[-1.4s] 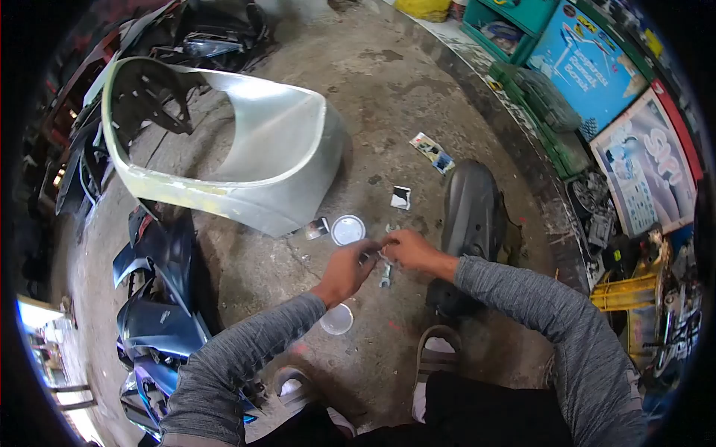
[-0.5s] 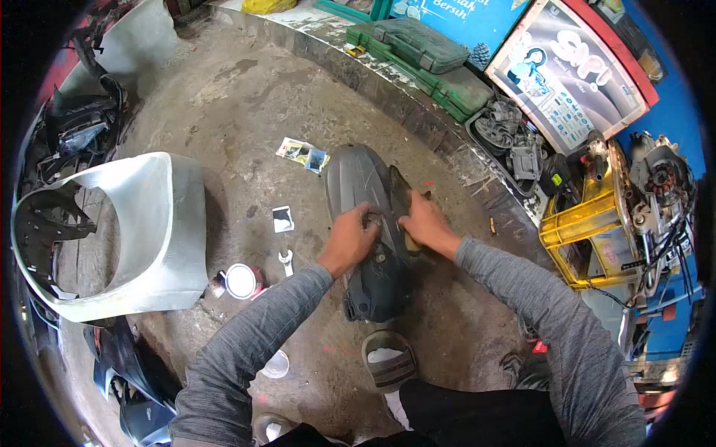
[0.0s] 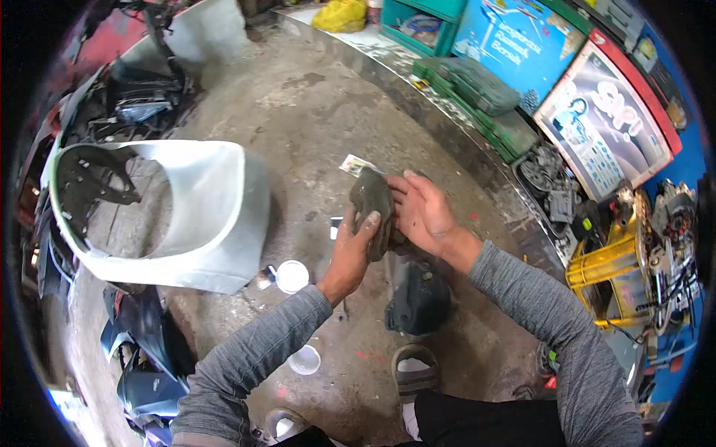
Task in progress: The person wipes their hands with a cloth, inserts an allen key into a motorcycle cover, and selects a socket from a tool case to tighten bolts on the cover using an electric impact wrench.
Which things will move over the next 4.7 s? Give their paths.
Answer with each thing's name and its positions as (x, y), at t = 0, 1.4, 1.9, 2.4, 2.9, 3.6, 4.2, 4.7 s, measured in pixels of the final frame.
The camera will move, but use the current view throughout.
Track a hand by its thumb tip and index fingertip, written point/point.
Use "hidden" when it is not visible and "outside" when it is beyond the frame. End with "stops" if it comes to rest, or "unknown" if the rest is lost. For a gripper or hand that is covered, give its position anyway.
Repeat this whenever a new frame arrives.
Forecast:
dark olive cloth: (373, 207) (207, 244) (205, 242) (205, 241) (197, 230) (203, 232) (214, 231) (223, 234)
left hand: (373, 208)/(375, 198) (213, 224)/(233, 215) (227, 222)/(244, 215) (224, 219)/(248, 207) (212, 210)/(238, 197) (239, 222)/(249, 215) (218, 206)/(245, 196) (237, 215)/(260, 212)
right hand: (409, 166)/(373, 178) (278, 170)/(239, 196) (295, 165)/(255, 186) (312, 150)/(260, 172) (290, 173)/(233, 195) (287, 190)/(259, 195) (297, 181)/(246, 207) (247, 280)/(262, 190)

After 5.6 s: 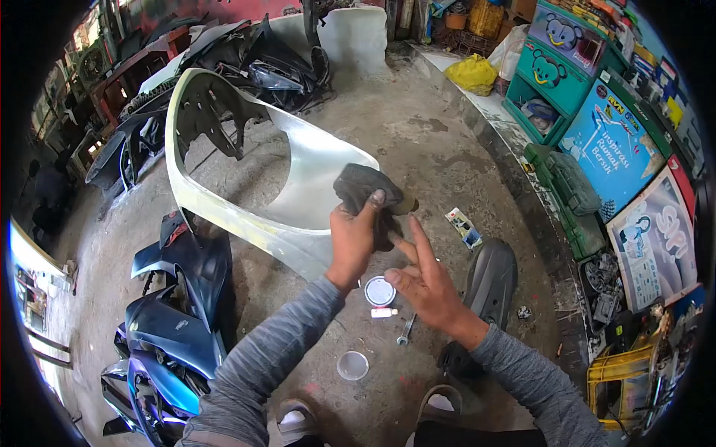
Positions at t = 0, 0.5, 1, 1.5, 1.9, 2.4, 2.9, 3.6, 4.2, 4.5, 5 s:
dark olive cloth: (373, 196) (403, 213) (408, 217) (398, 223) (379, 219) (398, 235) (395, 237) (391, 238) (376, 226) (382, 262) (396, 242)
left hand: (380, 193)/(383, 195) (388, 201)/(407, 208) (386, 203)/(410, 205) (387, 208)/(404, 216) (390, 210)/(392, 217) (397, 220)/(406, 222) (386, 216)/(410, 217) (386, 214)/(395, 232) (400, 244)/(375, 253) (377, 204)/(384, 222) (400, 221)/(409, 216)
right hand: (390, 270)/(419, 214) (451, 222)/(389, 228) (461, 222)/(389, 230) (444, 228)/(397, 232) (401, 261)/(411, 225) (402, 232)/(422, 195) (393, 229)/(418, 197) (406, 240)/(429, 199) (406, 252)/(403, 206) (404, 255)/(415, 207) (432, 235)/(424, 198)

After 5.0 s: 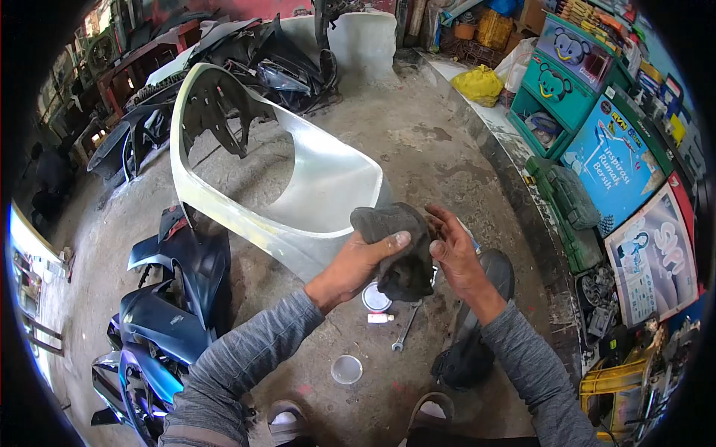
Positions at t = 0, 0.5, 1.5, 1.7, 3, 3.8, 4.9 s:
dark olive cloth: (398, 248) (400, 250) (398, 233) (396, 241) (428, 222) (413, 237) (422, 250)
left hand: (404, 228)/(412, 223) (400, 231)/(410, 229) (410, 239)/(416, 231) (407, 246)/(407, 245) (427, 205)/(429, 221) (434, 227)/(439, 230) (439, 225)/(444, 231)
right hand: (435, 243)/(427, 206) (405, 248)/(415, 210) (431, 209)/(414, 213) (415, 218)/(404, 217) (439, 218)/(435, 211) (427, 265)/(450, 231) (447, 235)/(453, 222)

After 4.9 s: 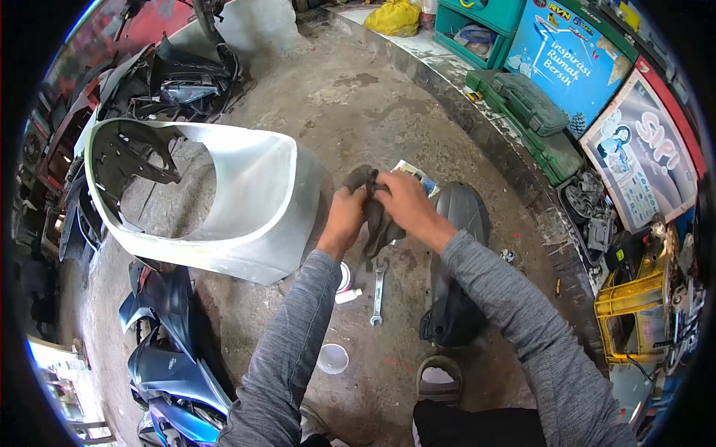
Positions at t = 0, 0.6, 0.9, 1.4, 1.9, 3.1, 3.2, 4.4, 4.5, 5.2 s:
dark olive cloth: (375, 207) (360, 160) stops
left hand: (364, 182)/(374, 185) (348, 170)/(335, 158) (336, 180)/(356, 180) (337, 201)/(354, 202) (358, 189)/(396, 186) (461, 211)/(464, 212) (473, 209)/(473, 211) (608, 194)/(618, 180) (596, 194)/(609, 182) (590, 200)/(605, 186)
right hand: (378, 189)/(380, 172) (371, 150)/(373, 137) (349, 189)/(347, 179) (350, 210)/(341, 192) (377, 200)/(375, 188) (461, 215)/(446, 220) (473, 213)/(460, 219) (609, 194)/(605, 193) (605, 195)/(601, 192) (599, 192)/(596, 184)

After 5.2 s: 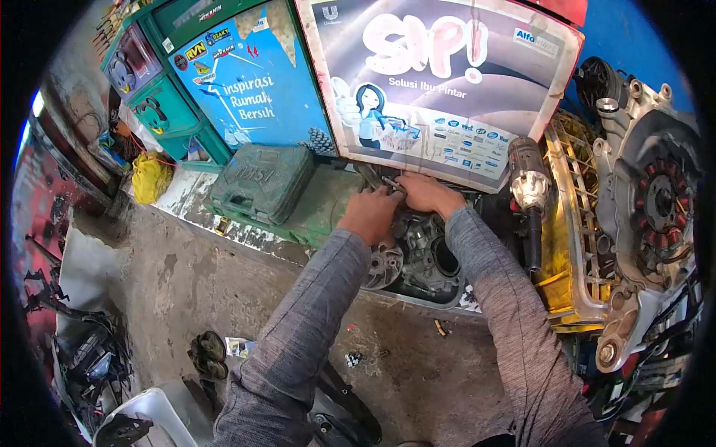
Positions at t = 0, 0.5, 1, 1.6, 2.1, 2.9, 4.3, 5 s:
allen key set in red holder: hidden hidden (410, 199) (410, 199) (414, 200) (397, 192) (186, 364) (259, 425)
left hand: (387, 238)/(399, 193) (384, 250)/(397, 203) (383, 250)/(397, 201) (382, 248)/(396, 206) (381, 251)/(396, 208) (378, 240)/(397, 211) (191, 360)/(168, 330) (253, 420)/(246, 394)
right hand: (408, 191)/(400, 180) (412, 191)/(406, 183) (419, 189)/(420, 186) (421, 195)/(418, 180) (421, 193)/(410, 186) (414, 187)/(407, 177) (178, 350)/(171, 330) (216, 378)/(216, 370)

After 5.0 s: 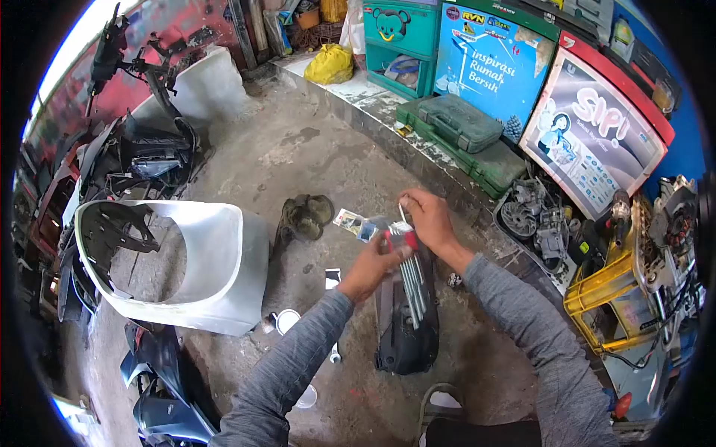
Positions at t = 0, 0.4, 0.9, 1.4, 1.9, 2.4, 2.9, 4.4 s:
dark grey motorcycle transmission cover: (403, 313) (403, 313) (403, 313) (403, 313) (403, 313) (403, 313) (403, 313) (407, 256)
allen key set in red holder: (405, 259) (422, 271) (400, 288) (433, 282) (459, 300) (456, 309) stops
single long silver allen key: (403, 215) (415, 208) (452, 262) (458, 310) (489, 320) (429, 249) (419, 244) (402, 268)
left hand: (411, 249)/(399, 233) (424, 262)/(411, 249) (401, 278)/(392, 270) (425, 282)/(415, 274) (411, 324)/(408, 314) (412, 321)/(406, 314) (412, 315)/(409, 306) (401, 301)/(386, 274)
right hand: (404, 194)/(402, 192) (414, 188)/(412, 187) (415, 209)/(413, 200) (419, 277)/(426, 262) (451, 298)/(455, 281) (420, 255)/(432, 245) (421, 244)/(439, 241) (404, 264)/(409, 265)

